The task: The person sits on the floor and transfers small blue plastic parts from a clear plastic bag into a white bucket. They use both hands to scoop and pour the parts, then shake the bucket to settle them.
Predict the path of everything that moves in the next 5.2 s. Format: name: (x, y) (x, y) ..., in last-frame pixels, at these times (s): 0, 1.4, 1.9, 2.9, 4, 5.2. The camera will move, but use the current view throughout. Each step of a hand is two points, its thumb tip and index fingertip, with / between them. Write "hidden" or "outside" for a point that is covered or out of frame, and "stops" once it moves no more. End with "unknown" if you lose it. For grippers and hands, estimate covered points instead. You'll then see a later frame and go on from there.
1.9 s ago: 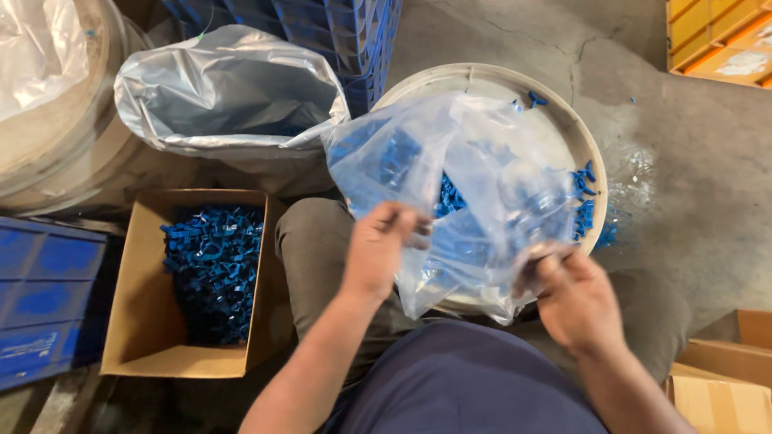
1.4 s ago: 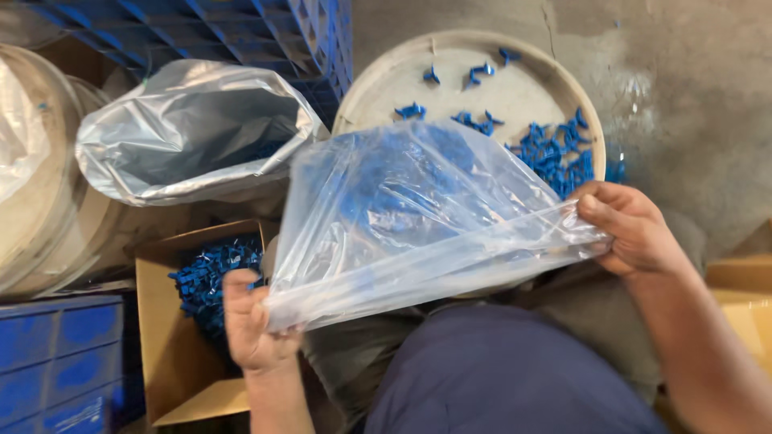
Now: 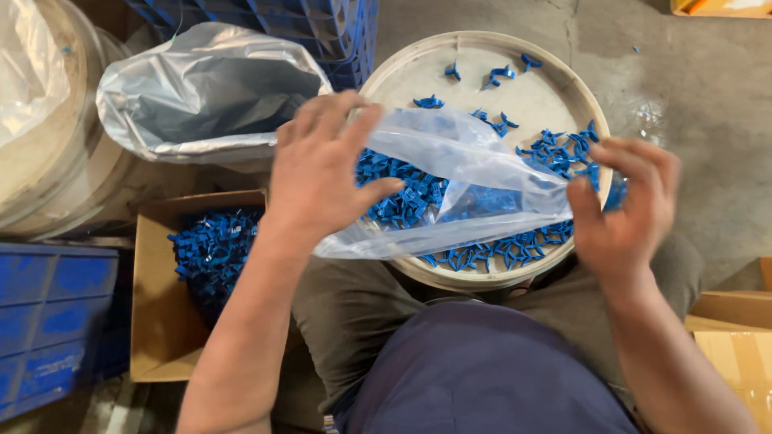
clear plastic bag: (440, 183) (484, 12) (476, 158) (496, 48) (496, 81) (496, 81)
left hand: (390, 178)/(361, 123) outside (398, 232)/(392, 242) (390, 23)/(401, 33) (431, 265)/(412, 195) (465, 236)/(457, 225)

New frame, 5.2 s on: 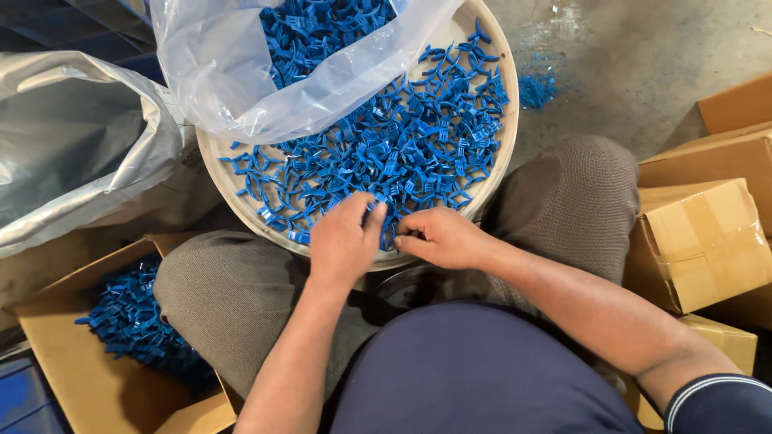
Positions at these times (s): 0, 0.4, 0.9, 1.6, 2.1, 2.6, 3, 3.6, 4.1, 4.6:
bunch of small blue plastic parts: (386, 151) (386, 151) (386, 151) (386, 141) (387, 151) (387, 149) (384, 151) (389, 145) (380, 141) (490, 76)
small blue plastic piece: (388, 234) (391, 229) outside hidden hidden hidden hidden hidden hidden hidden
left hand: (388, 209)/(374, 200) (383, 213)/(401, 226) outside (387, 229)/(325, 174) (375, 218)/(344, 187) (390, 238)/(350, 163) (375, 214)/(364, 170) (383, 188)/(358, 153) (399, 120)/(377, 122) (505, 33)/(470, 30)
right hand: (398, 240)/(402, 238) (402, 237)/(395, 216) (432, 220)/(425, 198) (451, 212)/(440, 123) (438, 190)/(428, 144) (417, 221)/(389, 135) (414, 194)/(392, 144) (400, 190)/(379, 140) (384, 170)/(389, 130) (435, 112)/(474, 36)

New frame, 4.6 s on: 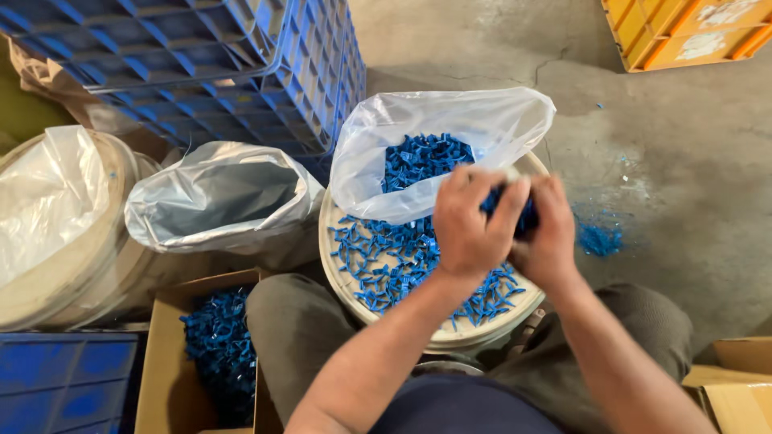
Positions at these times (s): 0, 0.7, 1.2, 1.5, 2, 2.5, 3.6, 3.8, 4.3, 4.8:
bunch of small blue plastic parts: (507, 207) (450, 278) (454, 286) (455, 287) (453, 277) (472, 262) (460, 273) (461, 271) (460, 275) (451, 271)
left hand: (514, 190)/(500, 188) (417, 307)/(378, 271) (438, 322)/(406, 289) (436, 316)/(405, 287) (434, 312)/(396, 270) (457, 319)/(430, 273) (443, 339)/(418, 273) (438, 346)/(425, 282) (455, 312)/(447, 271) (439, 332)/(420, 266)
right hand: (487, 226)/(508, 191) (539, 198)/(549, 184) (501, 246)/(515, 228) (497, 249)/(510, 244) (462, 282)/(473, 252) (527, 305)/(526, 243) (524, 322)/(517, 248) (521, 338)/(507, 259) (480, 295)/(469, 260) (493, 317)/(483, 243)

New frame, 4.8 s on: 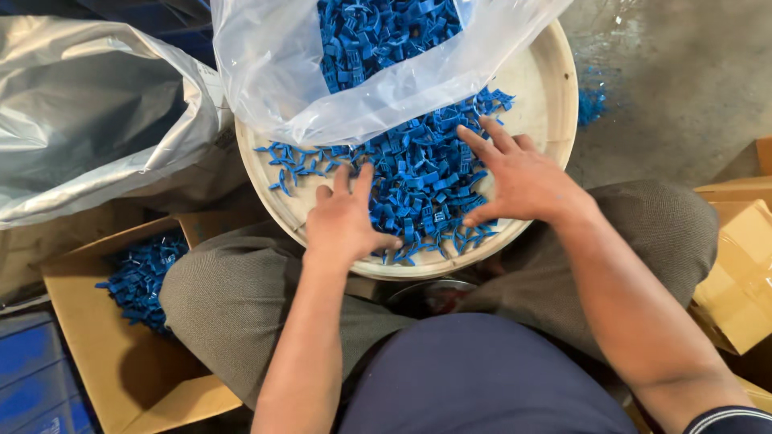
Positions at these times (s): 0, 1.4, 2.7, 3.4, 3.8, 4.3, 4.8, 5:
bunch of small blue plastic parts: (420, 178) (444, 185) (436, 195) (429, 167) (438, 167) (443, 170) (453, 167) (461, 171)
left hand: (399, 249)/(369, 163) (438, 218)/(430, 150) (347, 203)/(301, 124) (401, 206)/(374, 150) (418, 203)/(406, 127) (436, 200)/(431, 134) (453, 207)/(436, 132) (466, 221)/(451, 133)
right hand: (466, 228)/(458, 129) (455, 218)/(445, 136) (489, 157)/(495, 87) (456, 187)/(456, 107) (453, 213)/(440, 122) (450, 214)/(446, 117) (461, 206)/(456, 144) (470, 216)/(465, 150)

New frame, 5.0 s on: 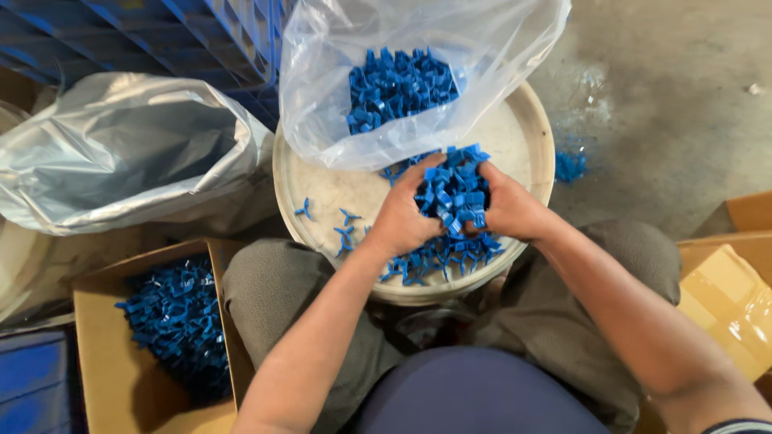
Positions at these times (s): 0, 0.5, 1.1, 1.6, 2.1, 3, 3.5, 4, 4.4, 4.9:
bunch of small blue plastic parts: (454, 189) (473, 46) (431, 225) (438, 223) (447, 221) (469, 225) (461, 215) (466, 219) (469, 216) (467, 210)
left hand: (458, 227)/(445, 157) (461, 117)/outside (352, 204)/(319, 169) (411, 265)/(387, 204) (425, 220)/(407, 185) (449, 238)/(441, 186) (443, 227)/(435, 171) (433, 245)/(429, 188) (446, 243)/(440, 189) (448, 243)/(449, 174)
right hand: (462, 228)/(457, 175) (469, 114)/(467, 27) (512, 187)/(520, 139) (478, 263)/(466, 188) (469, 255)/(462, 188) (473, 246)/(465, 198) (463, 236)/(465, 181) (466, 255)/(456, 182) (452, 252)/(459, 186) (448, 242)/(459, 177)

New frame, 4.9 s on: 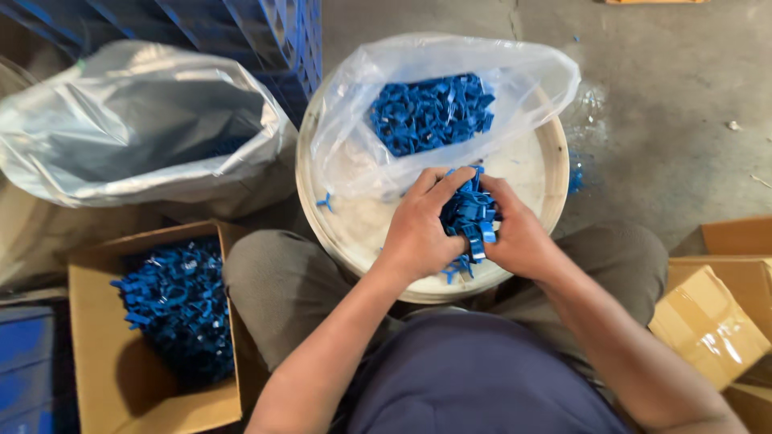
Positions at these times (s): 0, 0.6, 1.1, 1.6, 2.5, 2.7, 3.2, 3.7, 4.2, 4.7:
clear plastic bag: (437, 111) (437, 111) (453, 106) (397, 97) (411, 78) (414, 72) (383, 65) (393, 66) (411, 54) (444, 56)
bunch of small blue plastic parts: (469, 215) (451, 251) (451, 251) (451, 251) (451, 251) (445, 235) (442, 223) (444, 263) (447, 262) (462, 244)
left hand: (463, 239)/(470, 172) (418, 143)/(403, 80) (387, 120)/(395, 120) (250, 84)/(267, 75) (272, 38)/(276, 36) (289, 40)/(293, 36) (287, 46)/(309, 49) (293, 42)/(317, 58) (322, 52)/(342, 77) (356, 77)/(360, 94)
right hand: (460, 239)/(473, 178) (503, 120)/(493, 74) (483, 216)/(483, 205) (494, 102)/(497, 88) (465, 193)/(469, 173) (408, 193)/(401, 176) (397, 175)/(400, 148) (420, 178)/(422, 151) (398, 216)/(396, 190) (345, 228)/(338, 211)

